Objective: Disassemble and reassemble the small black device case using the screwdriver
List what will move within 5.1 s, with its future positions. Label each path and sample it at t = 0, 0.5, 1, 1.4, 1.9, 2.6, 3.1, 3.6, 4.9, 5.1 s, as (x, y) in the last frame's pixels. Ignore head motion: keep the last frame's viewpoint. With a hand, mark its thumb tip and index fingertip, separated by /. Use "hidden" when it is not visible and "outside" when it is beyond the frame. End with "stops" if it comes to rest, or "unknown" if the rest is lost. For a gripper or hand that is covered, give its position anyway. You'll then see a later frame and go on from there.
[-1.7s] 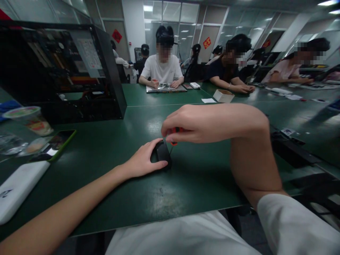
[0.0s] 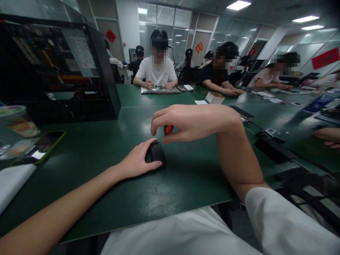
red and black screwdriver: (167, 137) (160, 133) (158, 133) (156, 131) (156, 131) (158, 136) (162, 140) (165, 146) (176, 155) (175, 155)
small black case with circuit board: (157, 155) (158, 157) (158, 157) (157, 154) (158, 156) (156, 159) (157, 156) (155, 162) (150, 165) (150, 165)
left hand: (161, 163)/(158, 140) (161, 164)/(158, 140) (161, 164)/(157, 140) (161, 163)/(158, 140) (161, 164)/(157, 140) (163, 167)/(160, 143) (163, 167)/(160, 142) (163, 177)/(162, 154) (160, 170)/(163, 160) (161, 171)/(163, 162)
right hand: (165, 138)/(156, 140) (160, 129)/(156, 135) (158, 128)/(154, 133) (155, 128)/(149, 135) (158, 129)/(146, 134) (157, 132)/(154, 136) (165, 144)/(165, 150) (167, 151)/(169, 157) (178, 156)/(178, 164) (176, 155)/(175, 164)

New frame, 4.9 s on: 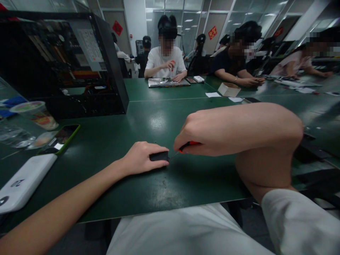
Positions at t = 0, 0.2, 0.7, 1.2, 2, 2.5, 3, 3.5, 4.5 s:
red and black screwdriver: (184, 148) (183, 148) (190, 153) (196, 153) (195, 151) (196, 152) (196, 153) (197, 153) (177, 158)
right hand: (186, 149)/(186, 157) (185, 148)/(183, 157) (195, 157)/(187, 159) (196, 157)/(188, 155) (196, 157)/(188, 154) (197, 157)/(188, 153) (197, 156)/(189, 154) (197, 156)/(189, 153) (178, 161)/(171, 157)

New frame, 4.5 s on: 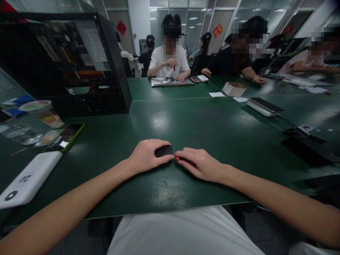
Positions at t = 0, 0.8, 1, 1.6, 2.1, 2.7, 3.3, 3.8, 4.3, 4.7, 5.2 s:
red and black screwdriver: (180, 159) (189, 151) (186, 153) (193, 153) (195, 152) (196, 152) (187, 158) (186, 154) (186, 154) (184, 155) (188, 153)
small black case with circuit board: (162, 152) (163, 150) (165, 149) (170, 150) stops
black case lid: (162, 149) (163, 146) (164, 145) (169, 146) stops
left hand: (173, 158)/(171, 147) (168, 151)/(167, 142) (170, 151)/(169, 138) (168, 155)/(168, 145) stops
right hand: (180, 162)/(173, 157) (189, 154)/(183, 150) (188, 158)/(181, 152) (194, 156)/(188, 152) (196, 156)/(191, 153) (197, 156)/(192, 153) (189, 159)/(179, 153) (187, 158)/(177, 150) (188, 159)/(178, 151) (184, 159)/(176, 152) (188, 157)/(180, 149)

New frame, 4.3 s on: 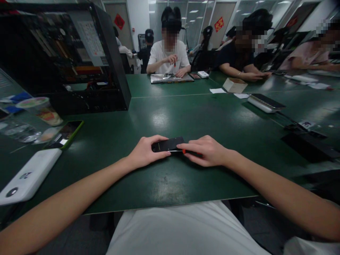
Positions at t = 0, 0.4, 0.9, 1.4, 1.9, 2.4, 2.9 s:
red and black screwdriver: (186, 151) (184, 152) (187, 150) (188, 150) (188, 136) (181, 140) (184, 151)
small black case with circuit board: (171, 147) (171, 148) (172, 147) (170, 149) (168, 148) (168, 148) (173, 139)
black case lid: (170, 143) (171, 144) (170, 143) (166, 142) (155, 135) (153, 137) (151, 138)
left hand: (170, 154)/(169, 142) (170, 154)/(169, 142) (170, 153)/(169, 141) (167, 144)/(168, 138) (155, 130)/(155, 134) (151, 134)/(152, 136) (150, 133)/(150, 136)
right hand: (187, 155)/(178, 148) (184, 156)/(175, 148) (187, 154)/(180, 145) (189, 153)/(181, 143) (189, 139)/(185, 132) (182, 143)/(179, 136) (175, 146)/(172, 131)

